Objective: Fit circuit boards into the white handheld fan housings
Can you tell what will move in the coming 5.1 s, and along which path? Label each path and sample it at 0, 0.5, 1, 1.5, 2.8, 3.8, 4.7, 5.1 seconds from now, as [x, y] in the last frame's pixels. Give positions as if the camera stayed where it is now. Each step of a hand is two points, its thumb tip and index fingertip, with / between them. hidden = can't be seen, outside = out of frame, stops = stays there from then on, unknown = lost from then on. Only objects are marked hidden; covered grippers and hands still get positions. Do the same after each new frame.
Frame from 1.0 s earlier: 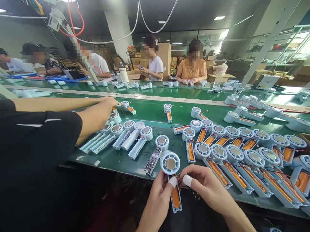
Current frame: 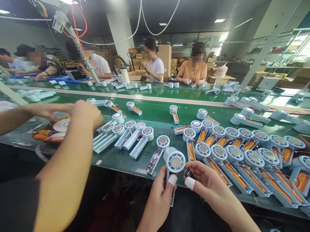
white handheld fan housing with orange battery: [174, 172] [172, 170] [174, 173] [177, 172] [179, 166] [179, 157] stops
black circuit board: [190, 175] [180, 179] [187, 196] [189, 193] [182, 181] [183, 166] stops
left hand: [177, 175]/[173, 165] [170, 171]/[170, 163] [171, 173]/[177, 167] [176, 174]/[175, 166] [179, 166]/[181, 165] [158, 163]/[158, 157] [157, 164]/[157, 154] [157, 162]/[160, 154]
right hand: [185, 179]/[183, 169] [186, 182]/[185, 187] [177, 183]/[188, 211] [183, 176]/[186, 198] [185, 195]/[187, 166] [184, 173]/[182, 162] [184, 173]/[180, 160] [184, 172]/[180, 159]

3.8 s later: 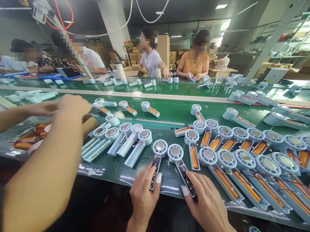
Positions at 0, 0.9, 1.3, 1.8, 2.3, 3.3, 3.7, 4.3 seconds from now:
white handheld fan housing with orange battery: [181, 166] [181, 166] [180, 166] [180, 167] [180, 168] [180, 170] [170, 157] [198, 100]
black circuit board: [186, 179] [185, 179] [185, 179] [186, 180] [186, 180] [184, 174] [172, 159] hidden
white fan housing with fitted circuit board: [157, 162] [157, 163] [157, 163] [157, 163] [156, 164] [155, 168] [157, 156] [191, 99]
left hand: [157, 174]/[157, 168] [156, 175]/[156, 164] [156, 173]/[159, 163] [156, 173]/[158, 164] [156, 173]/[158, 164] [157, 178]/[158, 164] [123, 172]/[145, 162] [159, 161]/[162, 158]
right hand: [188, 187]/[185, 173] [187, 187]/[183, 170] [187, 185]/[182, 169] [186, 186]/[182, 170] [185, 187]/[181, 170] [178, 194]/[178, 171] [164, 172]/[166, 160] [189, 106]/[192, 104]

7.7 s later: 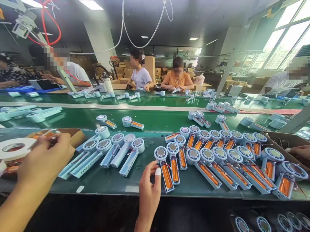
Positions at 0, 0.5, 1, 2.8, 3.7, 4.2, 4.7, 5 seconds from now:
left hand: [158, 168]/[158, 163] [165, 164]/[167, 166] [162, 176]/[161, 174] unknown

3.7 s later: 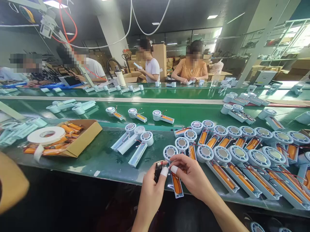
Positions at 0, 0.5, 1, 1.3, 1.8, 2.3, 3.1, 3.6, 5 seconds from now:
black circuit board: [158, 172] [158, 173] [160, 173] [162, 176] [164, 175] [165, 172] [161, 175] stops
left hand: [166, 166]/[167, 164] [145, 147]/[141, 153] [154, 157]/[157, 167] [165, 174]/[170, 173] [164, 176]/[169, 173] [166, 173]/[172, 177] [159, 177]/[157, 165] [160, 180]/[160, 175] [160, 182]/[166, 173]
right hand: [173, 168]/[168, 161] [172, 172]/[164, 172] [173, 169]/[168, 171] [174, 169]/[170, 173] [174, 168]/[171, 174] [172, 167]/[166, 171] [175, 164]/[172, 163] [172, 170]/[165, 168] [173, 170]/[166, 170]

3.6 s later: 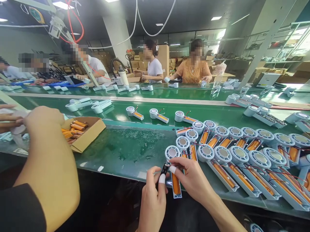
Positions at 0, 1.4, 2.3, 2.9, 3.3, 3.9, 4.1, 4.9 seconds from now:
left hand: [162, 176]/[162, 171] [162, 177]/[168, 170] [160, 178]/[168, 163] [158, 186]/[173, 168] [160, 184]/[172, 167] [162, 180]/[165, 170] [162, 181]/[164, 170] [163, 183]/[168, 170]
right hand: [173, 167]/[167, 165] [174, 167]/[168, 166] [182, 170]/[181, 175] [175, 163]/[173, 161] [176, 166]/[173, 166] [173, 168]/[167, 169] [174, 168]/[167, 163] [175, 167]/[169, 170]

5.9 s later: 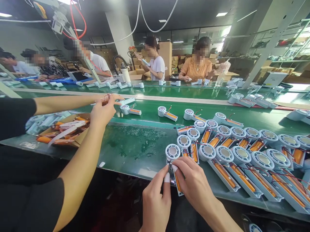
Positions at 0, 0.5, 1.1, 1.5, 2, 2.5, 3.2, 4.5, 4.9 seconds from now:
white handheld fan housing with orange battery: [176, 167] [176, 167] [176, 167] [175, 176] [172, 173] [173, 172] [174, 171] [178, 174] [180, 173]
black circuit board: [169, 169] [169, 169] [193, 185] [198, 191] [188, 173] [196, 189] [200, 179] [196, 196] [196, 190]
left hand: [165, 177]/[170, 167] [162, 176]/[170, 168] [169, 173]/[170, 166] [178, 176]/[177, 170] [173, 172]/[171, 169] [175, 172]/[173, 167] [177, 169]/[172, 165] [176, 171]/[178, 165] [182, 173]/[181, 168]
right hand: [178, 166]/[170, 167] [175, 167]/[166, 164] [177, 169]/[173, 163] [185, 177]/[184, 172] [188, 169]/[184, 173] [185, 196]/[185, 192] [190, 177]/[192, 182] [188, 178]/[191, 204] [193, 174]/[189, 191]

